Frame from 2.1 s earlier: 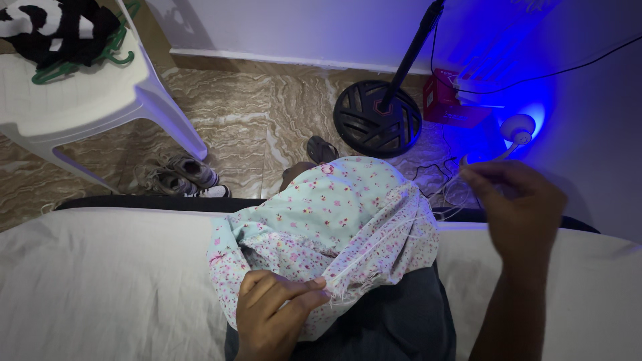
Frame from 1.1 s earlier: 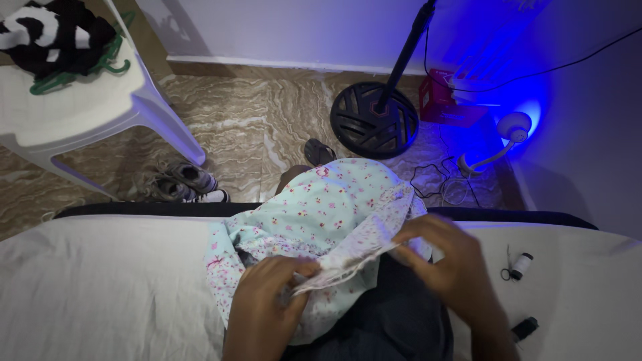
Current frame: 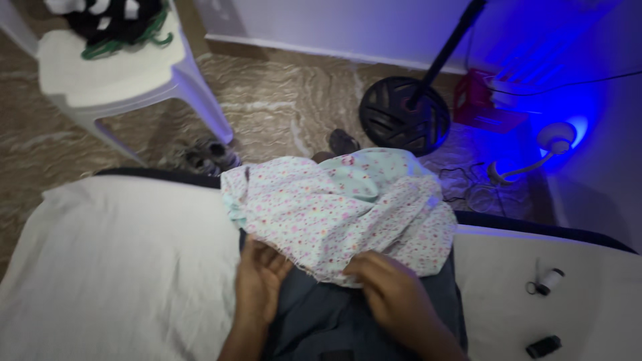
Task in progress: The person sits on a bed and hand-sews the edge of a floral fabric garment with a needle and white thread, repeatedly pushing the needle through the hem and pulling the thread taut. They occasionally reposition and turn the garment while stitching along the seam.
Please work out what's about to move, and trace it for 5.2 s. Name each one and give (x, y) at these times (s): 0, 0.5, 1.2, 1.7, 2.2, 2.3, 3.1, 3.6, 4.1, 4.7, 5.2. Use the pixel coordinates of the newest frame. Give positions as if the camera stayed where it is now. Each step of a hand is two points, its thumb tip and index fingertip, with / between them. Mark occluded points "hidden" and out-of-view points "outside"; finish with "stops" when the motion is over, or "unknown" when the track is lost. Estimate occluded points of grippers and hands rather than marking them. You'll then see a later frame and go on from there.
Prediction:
sewing needle with white thread: hidden hidden (314, 245) (326, 245) (340, 231) (330, 240) (304, 253) (400, 198) (395, 198) (441, 234) (360, 253)
left hand: (252, 240)/(269, 231) (296, 257)/(296, 257) (295, 259)/(293, 265) (292, 259)/(292, 262) (293, 262)/(292, 263) (294, 262)/(292, 262) (296, 263)/(293, 266) stops
right hand: (362, 282)/(349, 273) (329, 266)/(320, 253) (325, 260)/(317, 247) (330, 257)/(324, 243) (355, 245)/(343, 229) (344, 251)/(333, 234) (327, 266)/(311, 250) (410, 209)/(402, 194) (402, 215)/(398, 198) (458, 240)/(451, 231) (371, 256)/(364, 246)

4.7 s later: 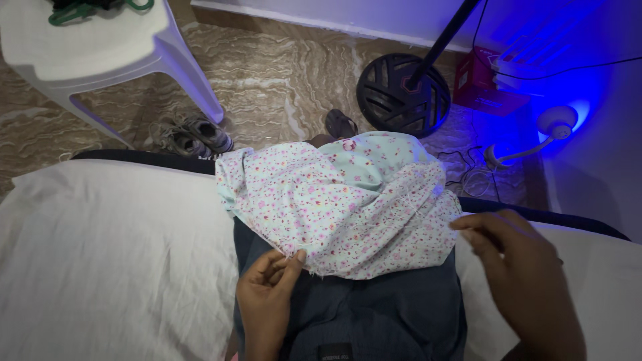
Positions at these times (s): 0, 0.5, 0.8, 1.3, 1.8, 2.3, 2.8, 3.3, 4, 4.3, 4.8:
floral fabric garment: (339, 204) (338, 204) (337, 203) (335, 202) (335, 200) (337, 201) (336, 201) (338, 204) (349, 211) (367, 217) (376, 212)
sewing needle with white thread: (450, 227) (366, 248) (314, 252) (309, 248) (308, 249) (306, 248) (304, 248) (301, 253) (301, 262) (339, 253) (373, 247)
left hand: (298, 257)/(293, 254) (297, 259)/(292, 256) (298, 262)/(294, 257) (299, 260)/(295, 253) (298, 259)/(292, 254) (300, 260)/(293, 257) (298, 260)/(292, 258) (300, 265)/(294, 255) (298, 271)/(288, 259) (329, 275)/(323, 246) (334, 251)/(337, 259)
right hand: (469, 234)/(460, 224) (378, 251)/(371, 240) (330, 265)/(323, 253) (326, 259)/(318, 247) (326, 261)/(319, 247) (321, 259)/(317, 247) (320, 261)/(315, 246) (311, 258)/(311, 249) (321, 278)/(313, 256) (352, 259)/(344, 236) (378, 268)/(381, 248)

